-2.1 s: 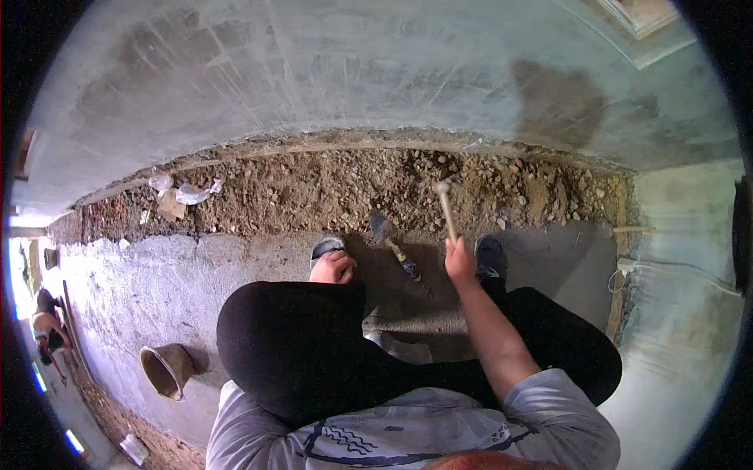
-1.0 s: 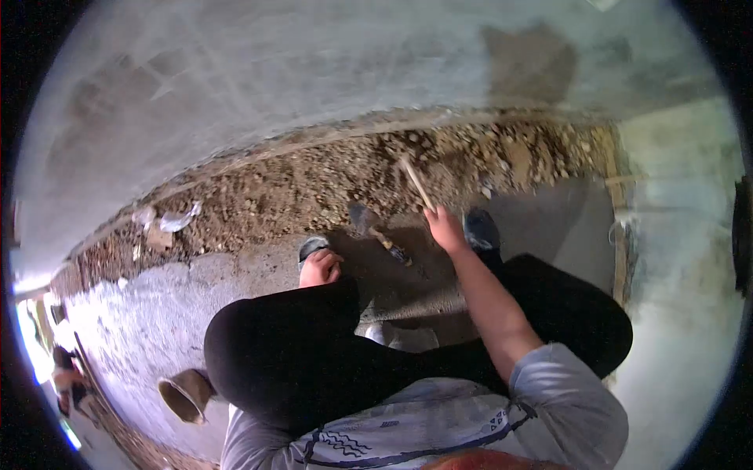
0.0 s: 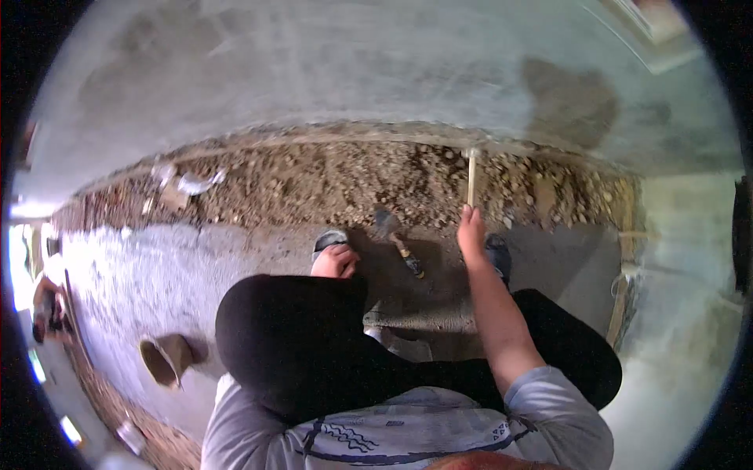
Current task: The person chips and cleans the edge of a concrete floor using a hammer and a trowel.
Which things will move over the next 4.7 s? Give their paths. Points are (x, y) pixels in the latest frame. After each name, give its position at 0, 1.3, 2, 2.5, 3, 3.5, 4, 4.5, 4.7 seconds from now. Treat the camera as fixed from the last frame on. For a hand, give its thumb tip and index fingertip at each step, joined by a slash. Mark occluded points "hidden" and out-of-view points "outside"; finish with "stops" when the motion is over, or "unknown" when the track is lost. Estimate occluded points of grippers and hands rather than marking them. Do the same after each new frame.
wooden-handled hammer: (472, 180) (484, 187) (449, 208) (472, 209) (467, 201) (452, 221) (474, 210) (488, 198) (461, 217)
right hand: (465, 204)/(469, 207) (469, 210)/(470, 218) (448, 231)/(456, 236) (462, 234)/(466, 234) (461, 228)/(465, 234) (448, 243)/(454, 251) (468, 229)/(475, 229) (474, 222)/(477, 232) (457, 237)/(463, 243)

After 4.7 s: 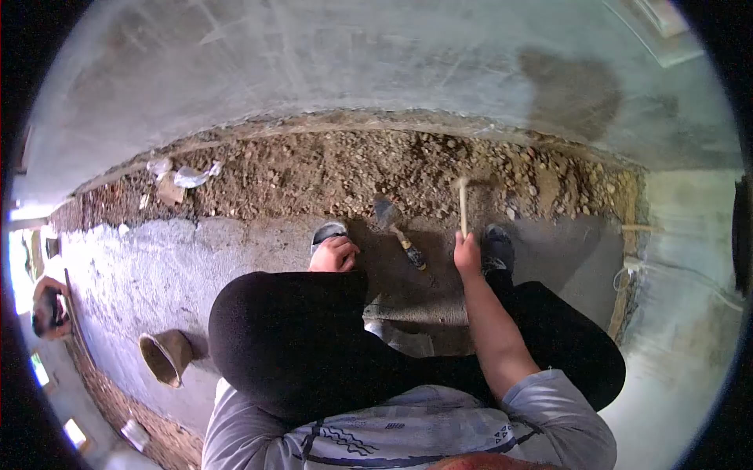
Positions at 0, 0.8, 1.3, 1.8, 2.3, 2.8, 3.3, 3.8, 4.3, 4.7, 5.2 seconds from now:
wooden-handled hammer: (464, 208) (463, 207) (493, 194) (494, 169) (466, 212) (466, 195) (487, 164) (462, 164) (447, 166) (470, 161) (427, 207)
right hand: (459, 228)/(466, 235) (459, 229)/(465, 237) (477, 214)/(482, 218) (478, 202)/(482, 212) (463, 232)/(470, 241) (463, 219)/(469, 224) (475, 193)/(475, 197) (455, 184)/(456, 196) (450, 179)/(451, 190) (460, 190)/(456, 197) (439, 231)/(451, 232)

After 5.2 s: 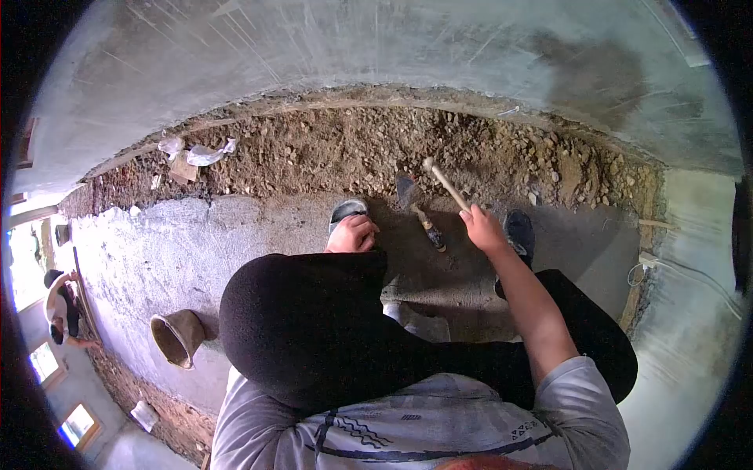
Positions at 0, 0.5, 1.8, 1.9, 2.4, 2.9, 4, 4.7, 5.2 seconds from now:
wooden-handled hammer: (449, 188) (444, 182) (473, 181) (488, 164) (470, 150) (473, 145) (456, 140) (467, 144) (456, 138)
right hand: (461, 213)/(473, 215) (457, 211)/(468, 213) (481, 209)/(492, 212) (491, 200)/(500, 204) (479, 183)/(490, 190) (467, 164)/(473, 172) (447, 163)/(448, 172) (446, 152)/(438, 161) (442, 150)/(433, 159)

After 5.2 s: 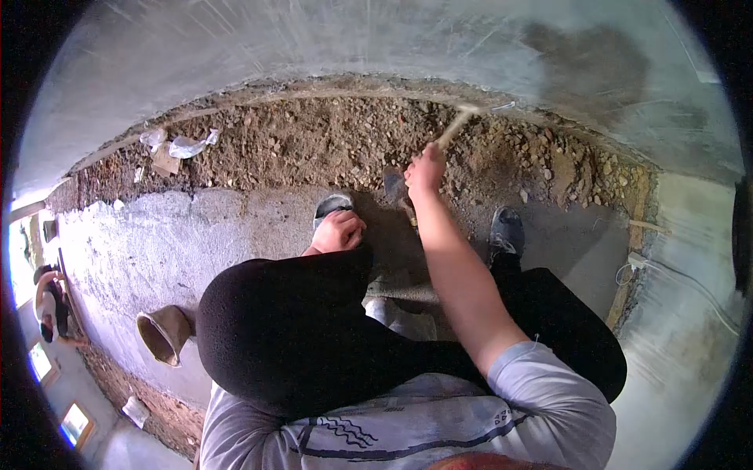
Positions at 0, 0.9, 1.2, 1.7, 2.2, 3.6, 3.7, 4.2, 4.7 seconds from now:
wooden-handled hammer: (448, 133) (460, 140) (461, 138) (440, 128) (438, 130) (462, 150) (464, 162) (434, 194) (490, 203)
left hand: (359, 232)/(361, 228) (358, 233)/(360, 228) (357, 233)/(361, 229) (357, 234)/(360, 229) (358, 232)/(361, 227) (357, 234)/(358, 229) (358, 233)/(359, 229) (390, 247)/(378, 239) (410, 243)/(386, 241)
right hand: (433, 144)/(423, 154) (440, 143)/(430, 153) (440, 139)/(429, 147) (425, 137)/(419, 145) (430, 138)/(426, 148) (443, 163)/(444, 174) (450, 174)/(450, 184) (416, 212)/(414, 214) (479, 225)/(486, 226)

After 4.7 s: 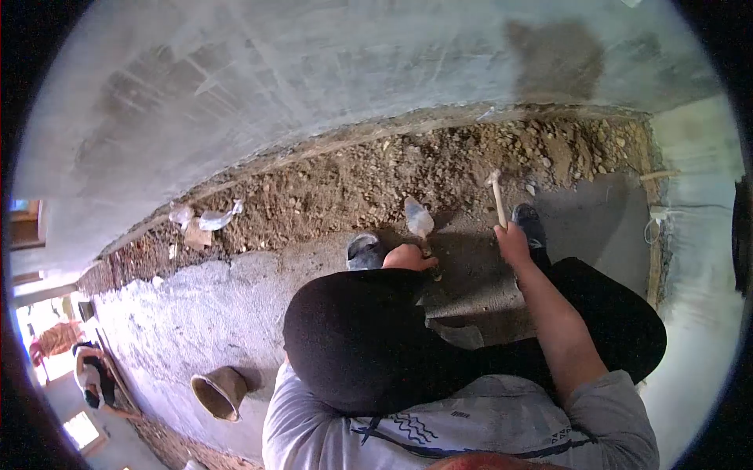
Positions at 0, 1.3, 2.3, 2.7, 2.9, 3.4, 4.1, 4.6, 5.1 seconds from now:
wooden-handled hammer: (499, 204) (415, 150) (470, 142) (427, 177) (434, 168) (445, 194) (441, 179) (444, 186) (442, 188)
pointed trowel with black and yellow handle: (425, 241) (354, 217) (353, 220) (352, 221) (352, 220) (353, 221) (353, 220) (349, 220) (247, 237)
left hand: (436, 261)/(415, 266) (367, 233)/(363, 232) (364, 234)/(359, 232) (364, 233)/(360, 234) (364, 234)/(361, 235) (365, 233)/(363, 235) (365, 233)/(362, 233) (360, 232)/(358, 231) (264, 242)/(247, 241)
right hand: (494, 228)/(502, 227) (438, 182)/(437, 158) (454, 168)/(458, 167) (436, 197)/(446, 195) (447, 191)/(460, 193) (455, 218)/(466, 216) (446, 199)/(456, 199) (452, 209)/(458, 211) (446, 216)/(453, 219)

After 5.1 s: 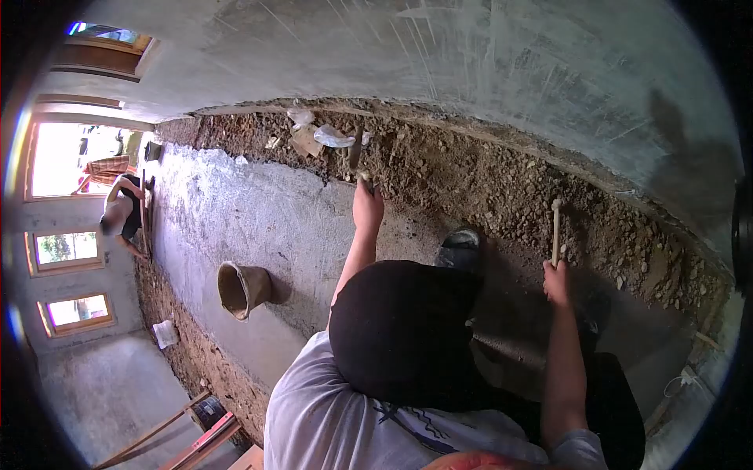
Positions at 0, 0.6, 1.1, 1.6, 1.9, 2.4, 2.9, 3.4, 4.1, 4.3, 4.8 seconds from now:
wooden-handled hammer: (557, 234) (556, 232) (556, 232) (556, 232) (551, 220) (489, 205) (488, 202) (489, 207) (491, 190) (492, 200) (488, 199)
pointed trowel with black and yellow handle: (361, 172) (431, 206) (440, 208) (420, 202) (444, 211) (431, 210) (428, 210) (434, 210) (438, 216) stops
left hand: (376, 185)/(359, 175) (435, 232)/(426, 210) (447, 230)/(436, 216) (425, 218)/(415, 211) (446, 233)/(438, 222) (436, 222)/(434, 228) (434, 226)/(433, 221) (439, 227)/(429, 218) (443, 235)/(435, 232) (444, 233)/(436, 230) (445, 231)/(436, 224)
right hand: (546, 261)/(549, 266) (545, 261)/(549, 266) (545, 261)/(547, 267) (548, 260)/(551, 265) (546, 250)/(549, 257) (497, 232)/(504, 234) (494, 229)/(501, 228) (497, 236)/(506, 229) (500, 230)/(509, 215) (497, 234)/(508, 222) (498, 236)/(506, 224)

